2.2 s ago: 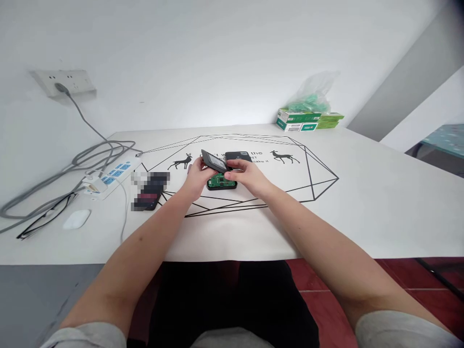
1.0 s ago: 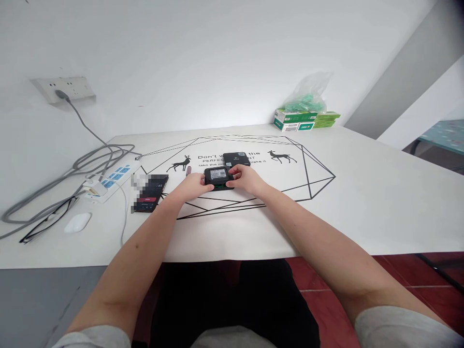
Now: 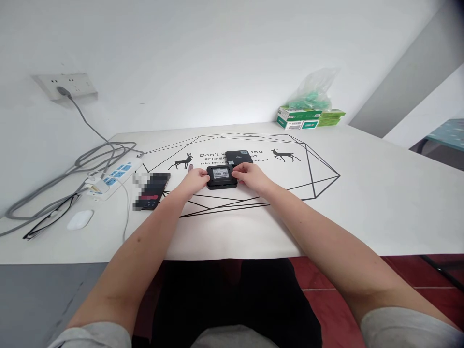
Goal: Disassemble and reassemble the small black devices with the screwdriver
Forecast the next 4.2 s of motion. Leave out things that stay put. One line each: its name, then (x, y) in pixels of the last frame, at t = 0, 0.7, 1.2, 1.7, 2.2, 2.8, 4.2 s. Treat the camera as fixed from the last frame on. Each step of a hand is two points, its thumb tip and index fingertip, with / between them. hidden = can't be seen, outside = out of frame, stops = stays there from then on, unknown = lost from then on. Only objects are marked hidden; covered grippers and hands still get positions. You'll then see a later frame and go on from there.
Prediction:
left hand: (209, 180)/(209, 176) (208, 180)/(206, 168) (210, 176)/(207, 168) (210, 169)/(207, 162) (208, 172)/(205, 170) unknown
right hand: (231, 173)/(233, 173) (228, 176)/(230, 169) (226, 181)/(228, 171) (226, 177)/(228, 166) (227, 179)/(229, 170) (227, 181)/(228, 172) (230, 174)/(231, 169)

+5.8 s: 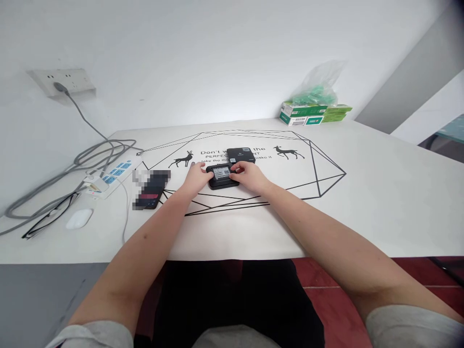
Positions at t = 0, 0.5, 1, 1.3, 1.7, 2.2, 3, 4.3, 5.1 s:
green and black screwdriver: hidden hidden hidden (260, 176) (260, 176) (260, 176) (231, 160) (241, 154) (240, 156)
right hand: (230, 175)/(231, 171) (231, 174)/(227, 168) (230, 174)/(226, 170) (229, 174)/(225, 170) (229, 174)/(225, 173) (245, 176)/(250, 167) (229, 163)/(232, 156) (244, 150)/(250, 147) (244, 150)/(249, 149)

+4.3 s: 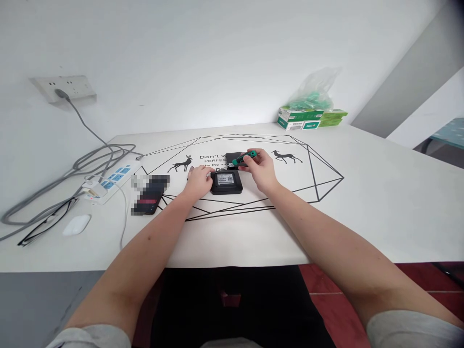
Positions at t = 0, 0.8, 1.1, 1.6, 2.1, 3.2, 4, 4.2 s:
green and black screwdriver: (238, 160) (237, 163) (238, 162) (228, 167) (222, 169) (235, 167) (236, 167) (231, 163)
left hand: (207, 177)/(215, 173) (209, 176)/(216, 174) (210, 176)/(216, 175) (196, 179)/(203, 171) (199, 178)/(207, 173) (209, 177)/(214, 174) (210, 177)/(215, 175) (197, 178)/(204, 169)
right hand: (242, 155)/(248, 152) (242, 156)/(247, 154) (242, 156)/(247, 154) (231, 165)/(235, 159) (228, 169)/(230, 161) (242, 163)/(244, 154) (244, 162)/(246, 154) (240, 161)/(243, 154)

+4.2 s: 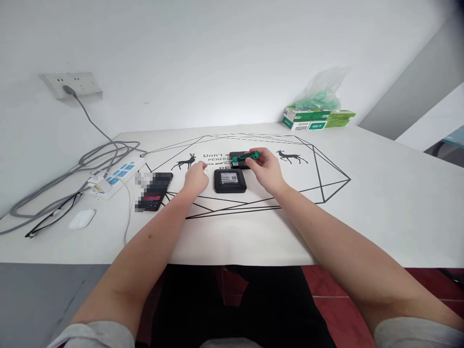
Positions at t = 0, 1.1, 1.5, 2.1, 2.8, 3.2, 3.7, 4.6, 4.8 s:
green and black screwdriver: (239, 159) (257, 154) (261, 156) stops
left hand: (201, 176)/(208, 167) (225, 179)/(225, 171) (232, 194)/(227, 171) (232, 194)/(230, 174) (239, 195)/(238, 174) (240, 194)/(239, 175) (238, 193)/(235, 173) stops
right hand: (245, 160)/(249, 152) (266, 151)/(267, 145) (270, 151)/(271, 145) stops

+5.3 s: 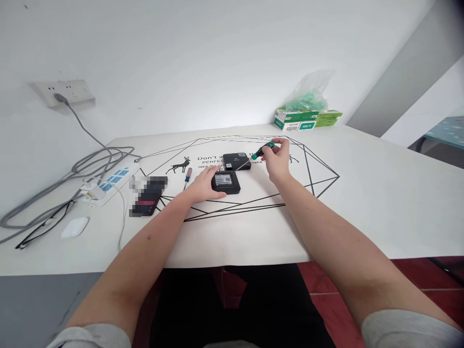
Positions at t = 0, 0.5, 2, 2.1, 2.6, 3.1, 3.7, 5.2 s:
green and black screwdriver: (257, 155) (254, 155) (243, 158) (241, 158) (242, 157) (240, 157) (242, 156) (239, 158)
left hand: (225, 195)/(222, 167) (229, 197)/(225, 165) (230, 203)/(225, 172) (230, 203)/(224, 173) (230, 203)/(224, 173) (230, 203)/(223, 171) (230, 203)/(223, 172) (226, 190)/(220, 172)
right hand: (263, 149)/(272, 142) (257, 149)/(265, 139) (242, 148)/(243, 142) (245, 146)/(241, 141) (237, 148)/(243, 144) (242, 141)/(235, 141) (232, 147)/(242, 144) (242, 147)/(234, 147)

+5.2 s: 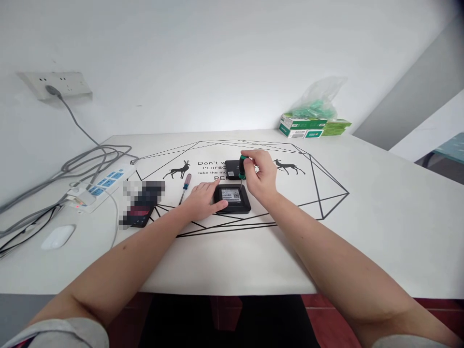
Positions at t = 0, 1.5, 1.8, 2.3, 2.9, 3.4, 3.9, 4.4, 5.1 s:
black device cover with white label: (231, 197) (242, 208) stops
green and black screwdriver: (243, 170) (237, 172) (237, 172) (234, 176) (237, 177) (235, 175) stops
left hand: (227, 201)/(220, 180) (238, 234)/(230, 192) stops
right hand: (247, 158)/(239, 156) (231, 168)/(240, 154) (232, 167)/(240, 153) (233, 170)/(232, 159) (230, 169)/(240, 163) (242, 163)/(232, 157) (232, 166)/(240, 161) (239, 162)/(233, 158) (231, 168)/(233, 160)

